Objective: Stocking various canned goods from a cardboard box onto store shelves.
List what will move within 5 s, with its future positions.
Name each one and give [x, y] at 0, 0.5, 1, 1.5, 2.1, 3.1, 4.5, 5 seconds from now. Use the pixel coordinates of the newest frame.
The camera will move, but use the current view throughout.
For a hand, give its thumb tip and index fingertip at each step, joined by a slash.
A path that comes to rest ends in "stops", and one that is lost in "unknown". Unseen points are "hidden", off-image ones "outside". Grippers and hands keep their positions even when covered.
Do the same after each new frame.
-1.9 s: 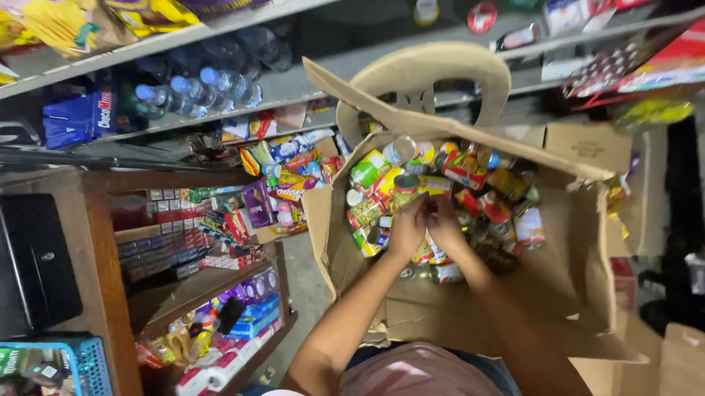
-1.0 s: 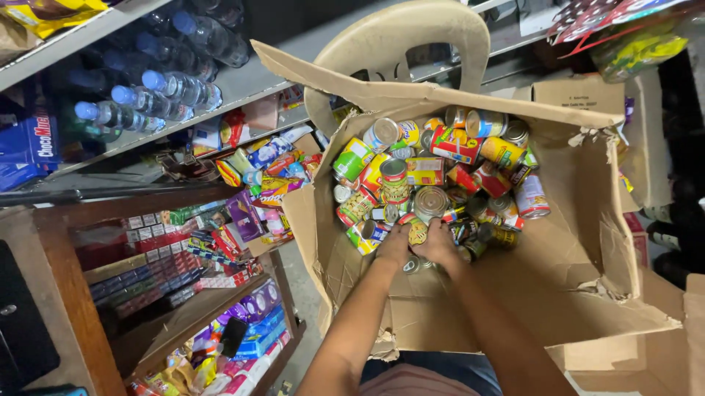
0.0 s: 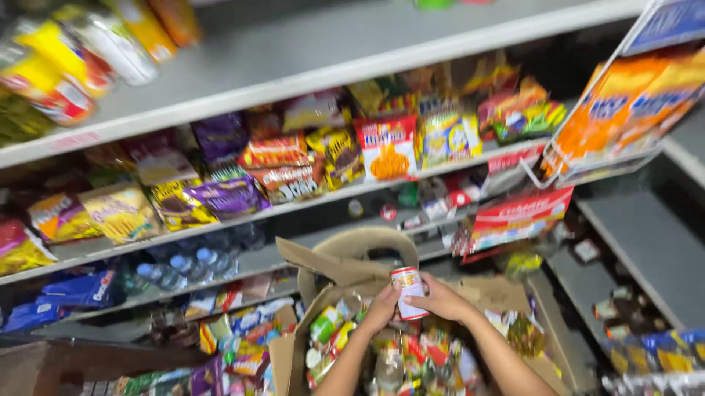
red can with white back label: [409, 293] [414, 39] outside outside outside hidden hidden outside
Jolly mushroom can: hidden hidden hidden hidden hidden hidden [394, 306] [410, 168]
left hand: [399, 285]/[408, 284] [405, 52]/[379, 1] outside [376, 14]/[367, 1] outside [376, 281]/[377, 259] [382, 312]/[375, 303] [396, 200]/[380, 154]
right hand: [408, 301]/[410, 278] [410, 73]/outside outside [386, 18]/[403, 6] [391, 10]/outside [384, 283]/[384, 261] [398, 315]/[388, 315] [395, 193]/[419, 161]

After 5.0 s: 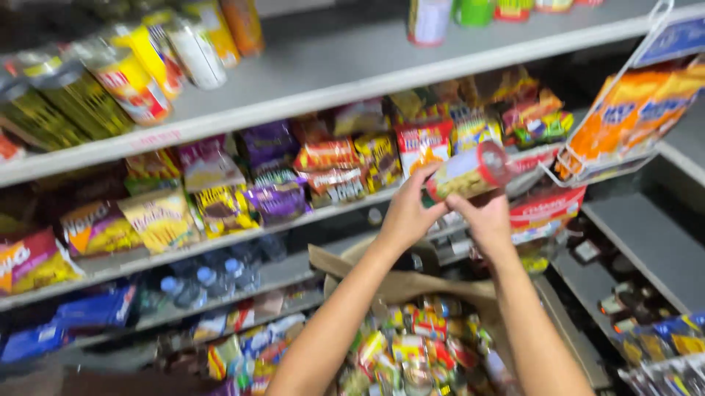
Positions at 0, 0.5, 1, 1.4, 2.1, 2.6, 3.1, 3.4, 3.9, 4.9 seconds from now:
red can with white back label: [430, 20] [430, 20] [430, 20] [425, 3] hidden hidden hidden hidden hidden [390, 21]
Jolly mushroom can: [467, 174] outside outside outside stops
small red and yellow can: hidden hidden hidden hidden hidden hidden [461, 346] [454, 351] [433, 289] [240, 53]
left hand: [454, 203]/[438, 163] outside outside [417, 42]/[406, 21] [465, 173]/[465, 143] [458, 333]/[457, 303] [449, 356]/[445, 331] [455, 371]/[445, 340] [439, 304]/[435, 281] [245, 84]/[221, 65]
right hand: [452, 198]/[470, 168] outside outside [416, 30]/outside [473, 178]/[479, 146] [464, 332]/[459, 308] [464, 370]/[470, 355] [463, 349]/[468, 347] [428, 303]/[431, 284] [243, 72]/[254, 47]

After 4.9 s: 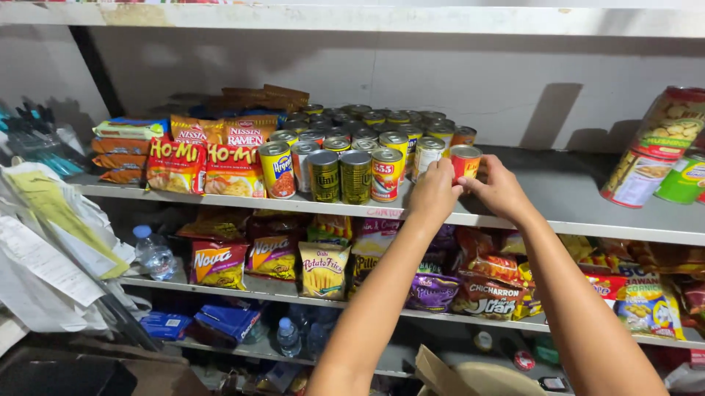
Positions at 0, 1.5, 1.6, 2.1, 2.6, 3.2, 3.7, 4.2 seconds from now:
olive green Uni-Pak can: hidden hidden hidden outside outside outside outside [540, 230]
left hand: [461, 188]/[447, 169] outside/[619, 379] outside outside outside outside outside [531, 235]/[510, 215]
right hand: [461, 178]/[473, 162] outside/[626, 384] outside outside outside outside outside [547, 245]/[548, 226]

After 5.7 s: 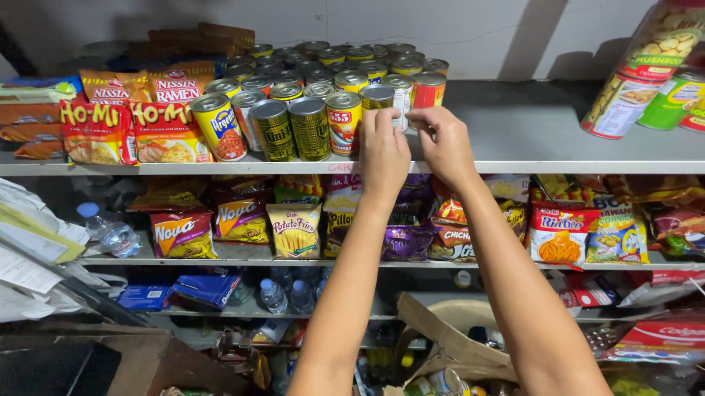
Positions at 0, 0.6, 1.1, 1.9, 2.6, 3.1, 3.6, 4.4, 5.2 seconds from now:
white Century tuna can: outside outside outside outside [554, 378] [522, 198] [445, 100] [439, 96] hidden
left hand: [399, 128]/[394, 112] [550, 260]/[555, 236] outside outside [548, 390]/[542, 365] [491, 216]/[480, 193] [439, 117]/[422, 100] [435, 124]/[424, 121] [517, 230]/[524, 215]
right hand: [417, 131]/[408, 118] [555, 272]/[562, 242] outside outside outside/[548, 378] [496, 221]/[523, 184] [439, 127]/[467, 108] [444, 130]/[447, 121] [517, 238]/[528, 214]

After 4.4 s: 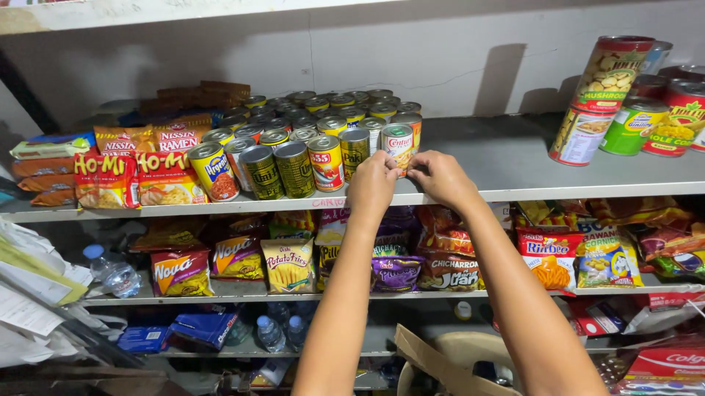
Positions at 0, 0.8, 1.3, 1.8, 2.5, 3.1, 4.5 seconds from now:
white Century tuna can: [398, 147] hidden hidden hidden hidden [407, 128] [407, 128]
yellow and blue Argentina can: hidden hidden hidden outside outside [481, 267] [387, 143]
left hand: [399, 170]/[389, 168] [478, 264]/[484, 249] outside outside outside [469, 286]/[458, 265] [379, 160]/[370, 160]
right hand: [410, 175]/[412, 167] [481, 271]/[488, 248] outside outside outside [467, 288]/[481, 263] [389, 167]/[407, 167]

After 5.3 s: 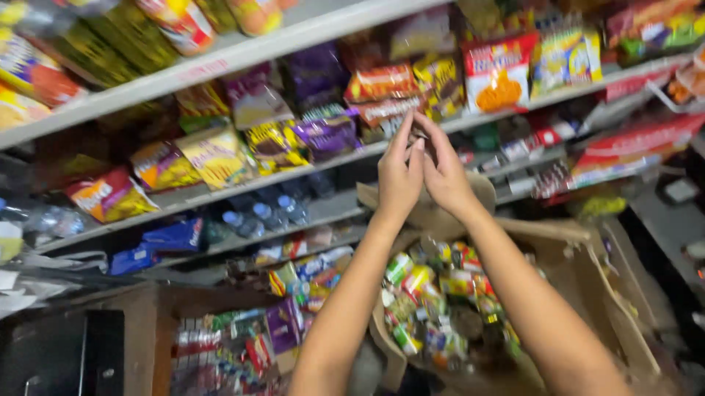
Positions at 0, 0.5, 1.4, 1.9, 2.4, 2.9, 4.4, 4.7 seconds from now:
short wide green can: [451, 313] [451, 313] [466, 309] [534, 141] outside outside outside outside
left hand: [420, 142]/[408, 108] [513, 295]/[510, 277] [469, 309]/[464, 288] [545, 157]/[531, 119] outside outside outside outside
right hand: [418, 147]/[417, 112] [508, 303]/[503, 283] [487, 329]/[492, 305] [568, 160]/[572, 148] outside outside outside outside

